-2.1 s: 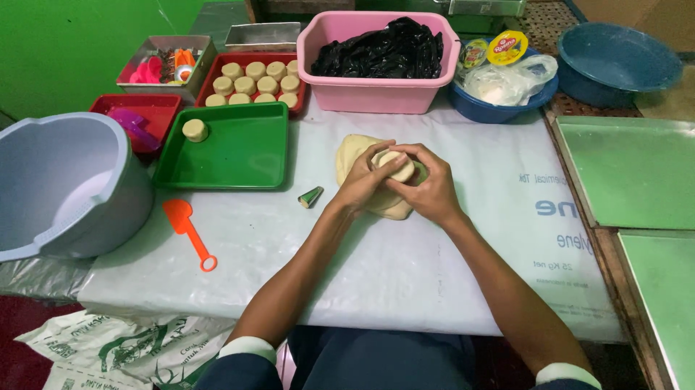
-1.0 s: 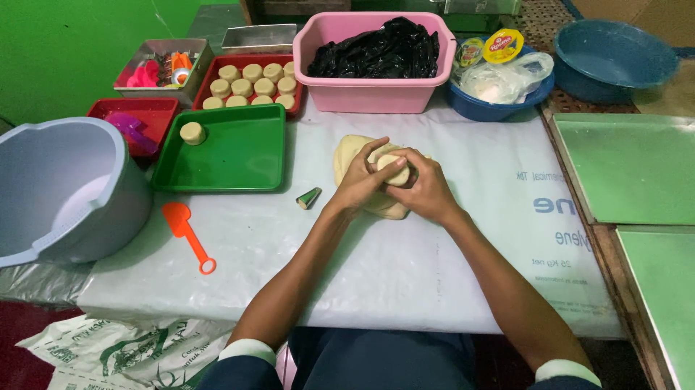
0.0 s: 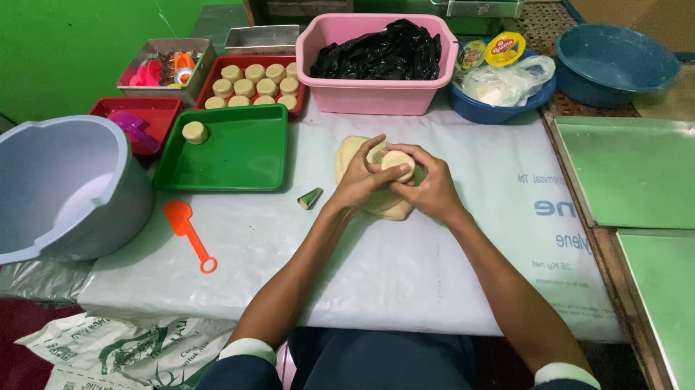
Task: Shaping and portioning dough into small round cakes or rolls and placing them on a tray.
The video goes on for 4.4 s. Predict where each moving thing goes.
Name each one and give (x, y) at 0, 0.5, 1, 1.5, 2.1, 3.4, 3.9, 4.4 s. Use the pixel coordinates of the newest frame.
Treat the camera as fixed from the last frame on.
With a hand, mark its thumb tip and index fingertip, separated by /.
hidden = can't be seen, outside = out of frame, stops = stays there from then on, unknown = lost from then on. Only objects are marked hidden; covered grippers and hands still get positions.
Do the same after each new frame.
left hand: (400, 168)/(380, 136) (411, 182)/(404, 155) (411, 181)/(402, 169) (414, 186)/(408, 169) (407, 185)/(404, 175) (396, 164)/(382, 134) (404, 184)/(389, 133) (410, 190)/(392, 136)
right hand: (388, 186)/(388, 148) (393, 179)/(393, 146) (394, 176)/(388, 152) (389, 183)/(380, 150) (386, 185)/(371, 158) (382, 186)/(384, 146) (388, 190)/(378, 157) (390, 184)/(381, 159)

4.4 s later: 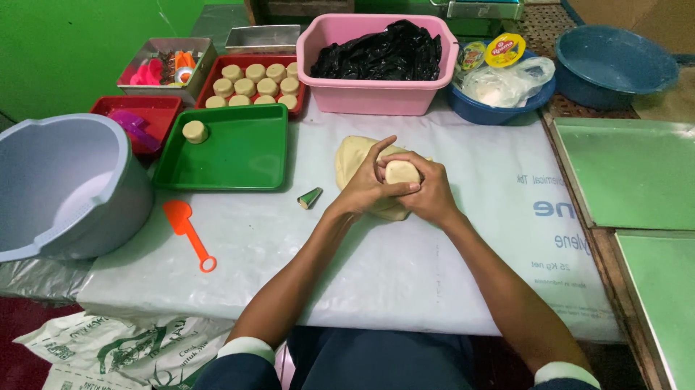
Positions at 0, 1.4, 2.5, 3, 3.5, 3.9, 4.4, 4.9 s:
left hand: (411, 190)/(392, 136) (400, 164)/(376, 130) (401, 170)/(373, 134) (408, 180)/(382, 134) (403, 167)/(382, 137) (407, 180)/(385, 142) (399, 163)/(372, 140) (398, 165)/(376, 140)
right hand: (391, 184)/(382, 159) (386, 186)/(381, 152) (386, 189)/(383, 155) (387, 182)/(394, 148) (382, 196)/(383, 155) (383, 191)/(391, 159) (376, 198)/(379, 159) (376, 192)/(374, 159)

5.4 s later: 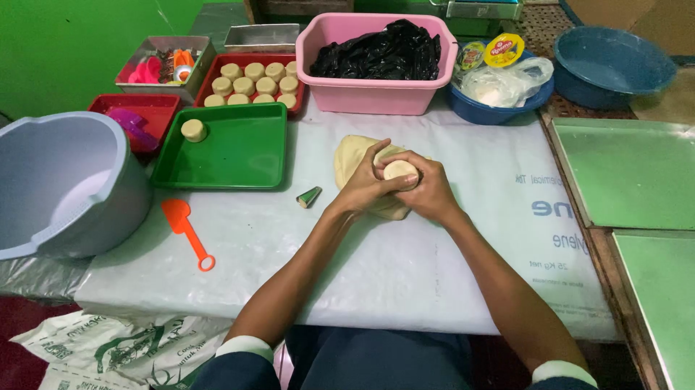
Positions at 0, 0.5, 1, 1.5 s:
left hand: (406, 181)/(384, 140) (402, 181)/(383, 132) (399, 163)/(381, 138) (406, 185)/(390, 135)
right hand: (385, 188)/(382, 162) (384, 183)/(381, 152) (380, 186)/(392, 152) (387, 191)/(393, 148)

